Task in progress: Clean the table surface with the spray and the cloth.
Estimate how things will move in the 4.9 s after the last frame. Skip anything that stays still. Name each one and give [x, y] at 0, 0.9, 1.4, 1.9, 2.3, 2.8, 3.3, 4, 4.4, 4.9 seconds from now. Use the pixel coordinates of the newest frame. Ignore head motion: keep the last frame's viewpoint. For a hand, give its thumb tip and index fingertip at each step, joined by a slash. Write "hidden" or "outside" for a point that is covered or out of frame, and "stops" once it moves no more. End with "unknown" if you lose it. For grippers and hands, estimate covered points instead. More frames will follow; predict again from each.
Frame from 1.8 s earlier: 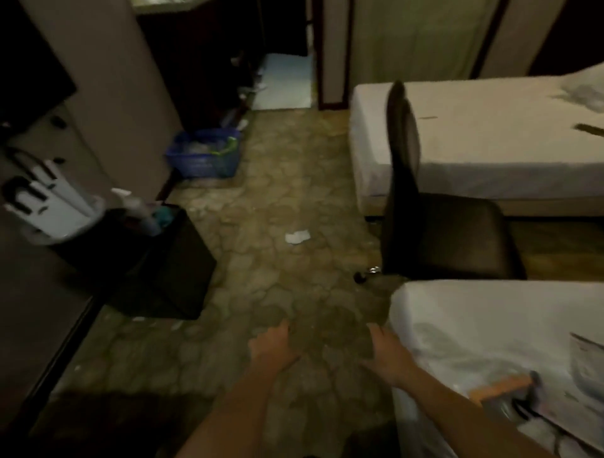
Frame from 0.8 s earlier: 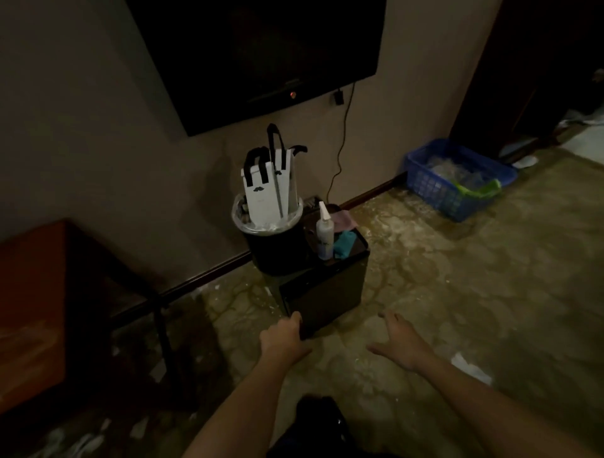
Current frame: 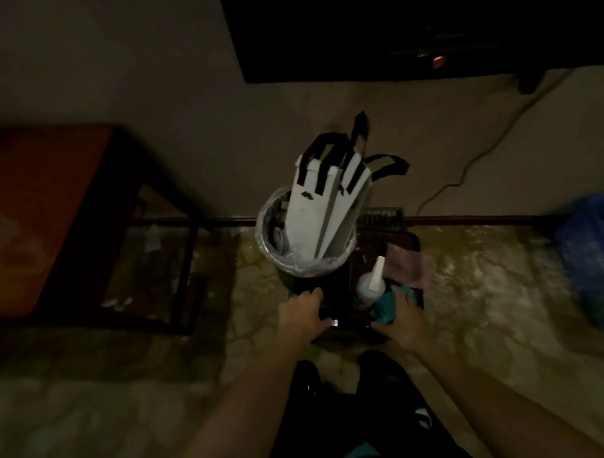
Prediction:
translucent spray bottle with white nozzle: [370, 288] [363, 292] [329, 322] [178, 375] [70, 393] [82, 333] [94, 325] [31, 334] outside outside
left hand: [333, 317]/[320, 296] [339, 311]/[321, 311] [289, 361]/[275, 362] [99, 456]/outside outside outside outside outside outside outside
right hand: [368, 322]/[394, 284] [368, 300]/[362, 271] [328, 331]/[315, 305] [154, 391]/[140, 349] outside outside [24, 321]/[20, 313] outside outside outside

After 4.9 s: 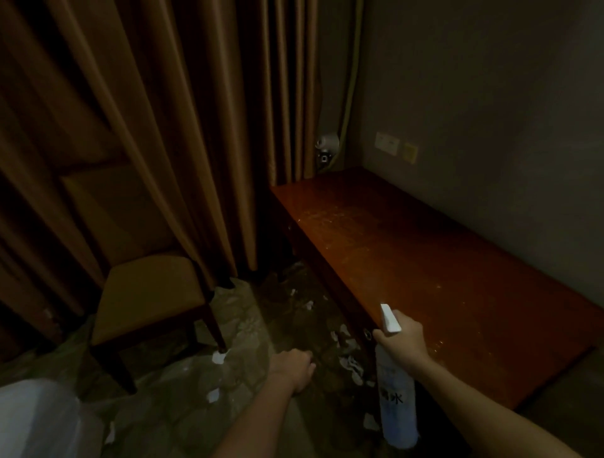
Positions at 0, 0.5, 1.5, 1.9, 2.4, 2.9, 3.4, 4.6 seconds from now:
translucent spray bottle with white nozzle: [396, 387] [356, 362] [342, 275] [347, 268] [349, 263] [338, 285] [339, 354] outside
left hand: [312, 359]/[307, 357] [279, 347]/[280, 349] [282, 274]/[282, 279] [288, 266]/[289, 270] [296, 256]/[296, 259] [283, 260]/[287, 261] [298, 306]/[306, 302] outside
right hand: [374, 329]/[382, 323] [345, 313]/[351, 303] [323, 241]/[328, 235] [344, 233]/[349, 229] [345, 227]/[352, 224] [338, 247]/[344, 246] [343, 313]/[352, 309] outside

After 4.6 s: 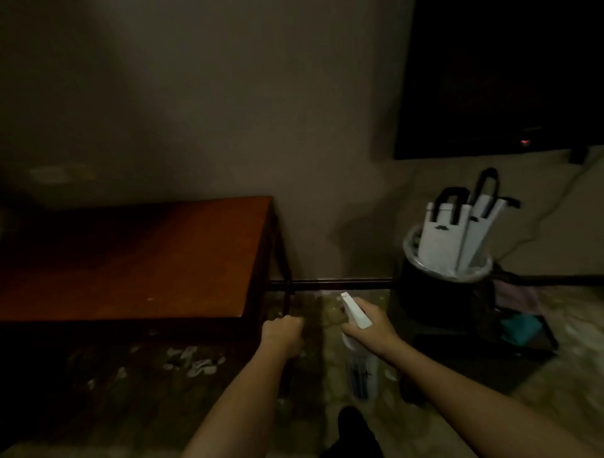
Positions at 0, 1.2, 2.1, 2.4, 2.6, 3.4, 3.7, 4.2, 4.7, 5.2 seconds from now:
translucent spray bottle with white nozzle: [360, 357] [527, 302] [511, 300] stops
pink cleaning cloth: [517, 297] [517, 297] [517, 297] [517, 297] [517, 297] [517, 297] [517, 298] [522, 292] [521, 296] [546, 287]
left hand: [304, 336]/[306, 331] [486, 316]/[476, 316] [509, 323]/[490, 311] [534, 349]/[510, 334] [550, 357]/[524, 340] [533, 316]/[510, 308] [529, 313]/[509, 303] [522, 306]/[502, 299] [516, 310]/[497, 304] [536, 306]/[517, 297]
right hand: [341, 325]/[340, 308] [517, 289]/[519, 277] [512, 307]/[509, 276] [548, 310]/[551, 292] [567, 332]/[560, 310] [534, 300]/[544, 302] [524, 304]/[528, 308] [523, 291]/[532, 278] [510, 291]/[507, 289] [527, 279]/[522, 274]

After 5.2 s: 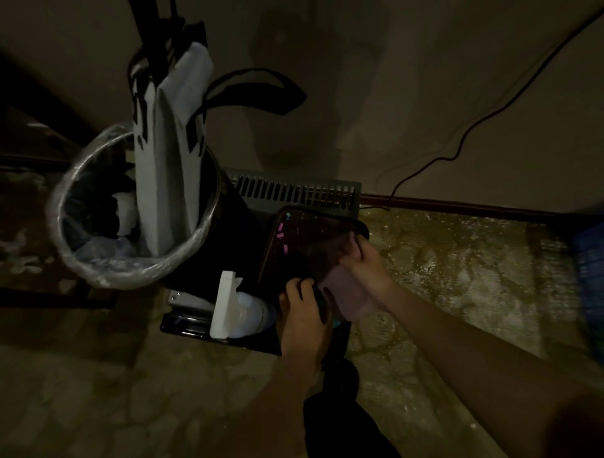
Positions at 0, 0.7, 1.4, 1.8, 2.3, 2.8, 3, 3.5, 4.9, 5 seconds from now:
pink cleaning cloth: [347, 281] outside outside outside outside outside outside outside outside outside
left hand: [325, 305]/[309, 281] outside outside outside outside outside outside outside outside outside
right hand: [337, 256]/[334, 244] [247, 454]/[255, 426] outside outside outside outside outside outside outside outside

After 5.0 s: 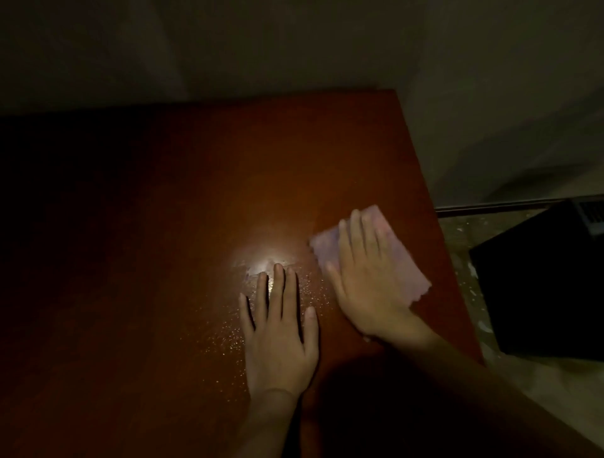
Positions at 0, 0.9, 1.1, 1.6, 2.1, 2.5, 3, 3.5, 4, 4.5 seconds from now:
pink cleaning cloth: [369, 264] [390, 268] [384, 333] [408, 434] [371, 353] [345, 221] [323, 209] [304, 288] [297, 395] [312, 331]
left hand: [308, 303]/[287, 273] [312, 304]/[284, 265] [313, 308]/[284, 266] [312, 312]/[290, 269] [246, 293]/[228, 251] [245, 281]/[220, 239] [241, 270]/[215, 232] [239, 277]/[216, 234] [210, 335]/[195, 284] [191, 333]/[181, 282]
right hand: [331, 256]/[349, 222] [353, 253]/[377, 217] [341, 329]/[358, 286] [361, 426]/[380, 373] [326, 346]/[343, 302] [306, 207]/[332, 177] [284, 198]/[308, 170] [260, 283]/[287, 243] [248, 384]/[282, 333] [270, 315]/[302, 269]

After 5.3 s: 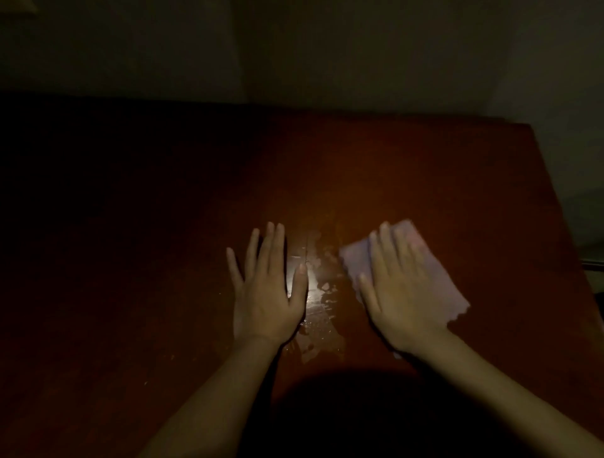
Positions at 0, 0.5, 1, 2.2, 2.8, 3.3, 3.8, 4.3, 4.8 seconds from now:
pink cleaning cloth: [403, 280] [383, 319] [381, 431] [305, 291] [328, 409] outside [272, 337] [257, 312] [250, 365]
left hand: [304, 259]/[277, 222] [288, 306]/[277, 257] [280, 367]/[280, 314] [230, 266]/[221, 228] [231, 288]/[231, 245] [171, 340]/[181, 288] [158, 260]/[158, 219] [166, 251]/[164, 219] [154, 250]/[159, 211]
right hand: [362, 266]/[379, 230] [340, 300]/[366, 259] [334, 400]/[373, 349] [261, 284]/[285, 246] [280, 391]/[309, 340] outside/[281, 414] [234, 316]/[249, 275] [215, 313]/[225, 274] [208, 356]/[238, 310]

